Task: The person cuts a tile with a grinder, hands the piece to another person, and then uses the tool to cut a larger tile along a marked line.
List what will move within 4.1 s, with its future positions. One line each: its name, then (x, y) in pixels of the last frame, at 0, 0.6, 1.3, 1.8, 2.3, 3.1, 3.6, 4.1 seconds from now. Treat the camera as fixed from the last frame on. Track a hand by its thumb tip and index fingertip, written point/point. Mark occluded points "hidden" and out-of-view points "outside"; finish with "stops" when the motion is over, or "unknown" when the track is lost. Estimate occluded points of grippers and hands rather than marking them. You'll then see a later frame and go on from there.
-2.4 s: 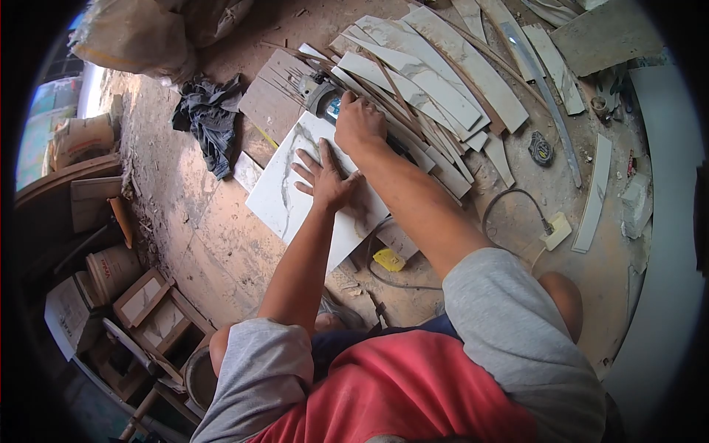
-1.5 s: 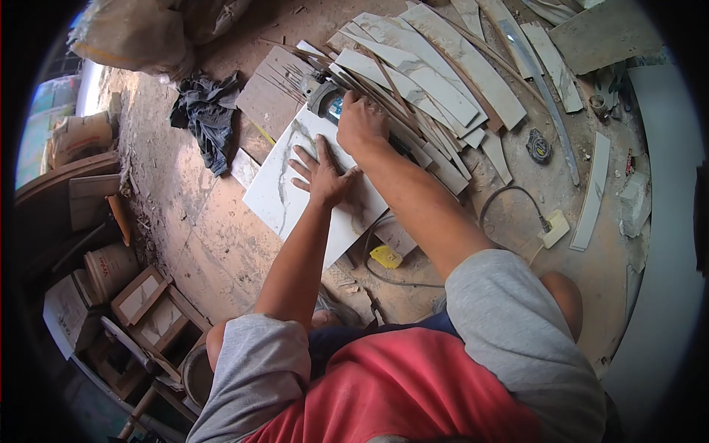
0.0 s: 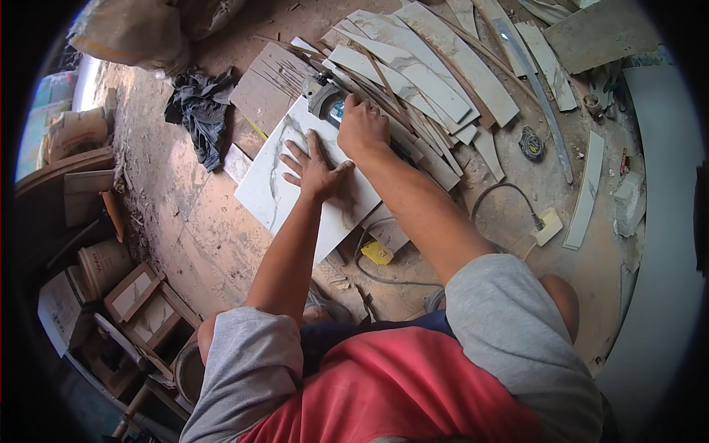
blue and grey angle grinder: (338, 109) (341, 110) (345, 115) (348, 117) (351, 120) (354, 123) stops
right hand: (351, 122)/(359, 102) (354, 125)/(362, 105) (358, 132)/(366, 110) (362, 135)/(369, 113) (364, 137)/(373, 113) (367, 140)/(376, 116) stops

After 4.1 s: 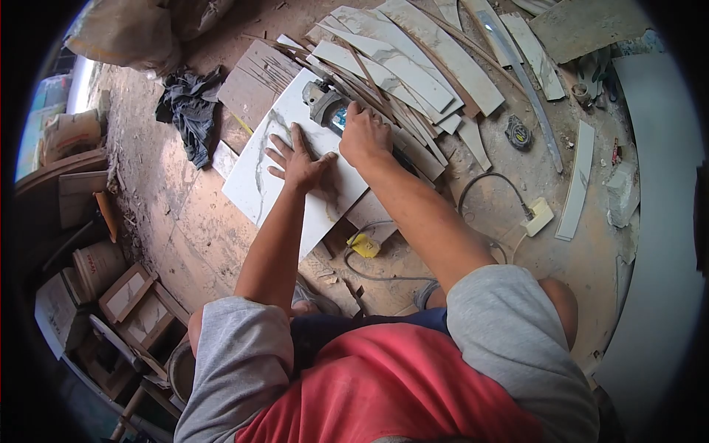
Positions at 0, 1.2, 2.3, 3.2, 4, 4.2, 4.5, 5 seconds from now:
blue and grey angle grinder: (340, 117) (346, 123) (352, 127) (356, 130) (360, 134) stops
right hand: (351, 134)/(361, 109) (359, 138)/(367, 114) (366, 142)/(373, 121) (370, 147)/(377, 124) (374, 148)/(381, 125) stops

